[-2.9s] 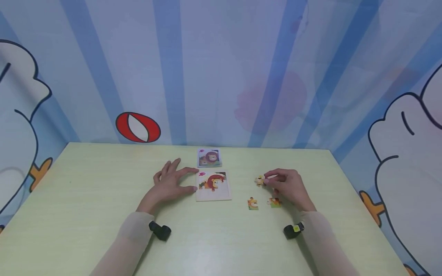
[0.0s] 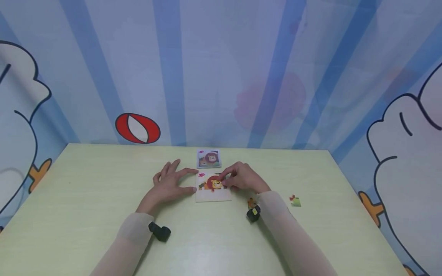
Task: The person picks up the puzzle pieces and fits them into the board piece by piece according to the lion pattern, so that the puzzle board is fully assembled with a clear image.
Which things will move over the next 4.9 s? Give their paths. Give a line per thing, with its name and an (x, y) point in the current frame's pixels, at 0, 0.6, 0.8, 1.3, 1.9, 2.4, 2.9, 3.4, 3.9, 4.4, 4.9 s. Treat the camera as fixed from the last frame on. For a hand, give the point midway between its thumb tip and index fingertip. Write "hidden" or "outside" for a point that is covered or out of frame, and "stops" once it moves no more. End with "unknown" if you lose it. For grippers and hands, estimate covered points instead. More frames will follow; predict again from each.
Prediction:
puzzle piece with orange cub face: (251, 203) (251, 203) (251, 203) (251, 203) (251, 203) (251, 203) (253, 204) (253, 198) (245, 191) (231, 189) (214, 191)
right hand: (220, 178) (219, 179) (219, 179) (224, 176) (237, 180) (247, 192) (249, 199) (251, 193) (243, 183) (230, 181) (213, 184)

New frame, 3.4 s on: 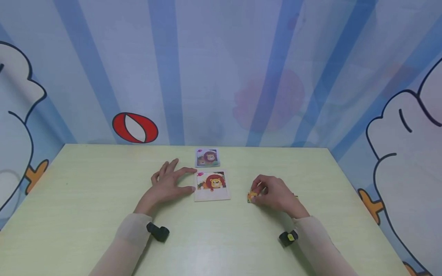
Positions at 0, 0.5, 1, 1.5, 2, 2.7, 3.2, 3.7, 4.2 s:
puzzle piece with orange cub face: (252, 197) (244, 190) (230, 189) (212, 190) (204, 192) stops
right hand: (250, 192) (242, 182) (228, 180) (212, 183) (204, 185) stops

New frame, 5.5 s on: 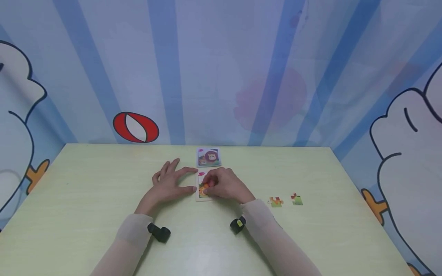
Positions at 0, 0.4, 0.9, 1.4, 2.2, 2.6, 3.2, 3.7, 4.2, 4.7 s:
right hand: (205, 184) (206, 178) (204, 178) (205, 180) (206, 181) (207, 178) (228, 175) (253, 179) (264, 186) (271, 194)

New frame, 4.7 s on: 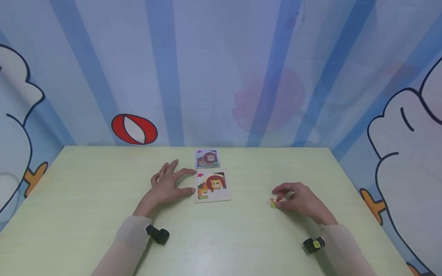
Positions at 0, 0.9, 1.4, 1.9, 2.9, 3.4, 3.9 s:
puzzle piece with yellow lion body: (275, 203) (268, 200) (252, 194) (232, 187) (214, 192) stops
right hand: (269, 194) (266, 193) (251, 188) (232, 181) (214, 185) (215, 187) (217, 188)

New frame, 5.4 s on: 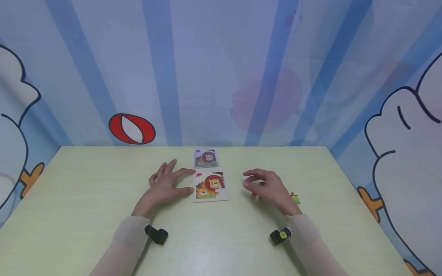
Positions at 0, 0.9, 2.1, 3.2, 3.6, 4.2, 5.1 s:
green and red corner puzzle piece: (295, 199) hidden (294, 198) (258, 189) (242, 188) (226, 191) (222, 191)
right hand: (241, 177) (277, 181) (286, 192) (253, 182) (239, 181) (224, 182) (219, 185)

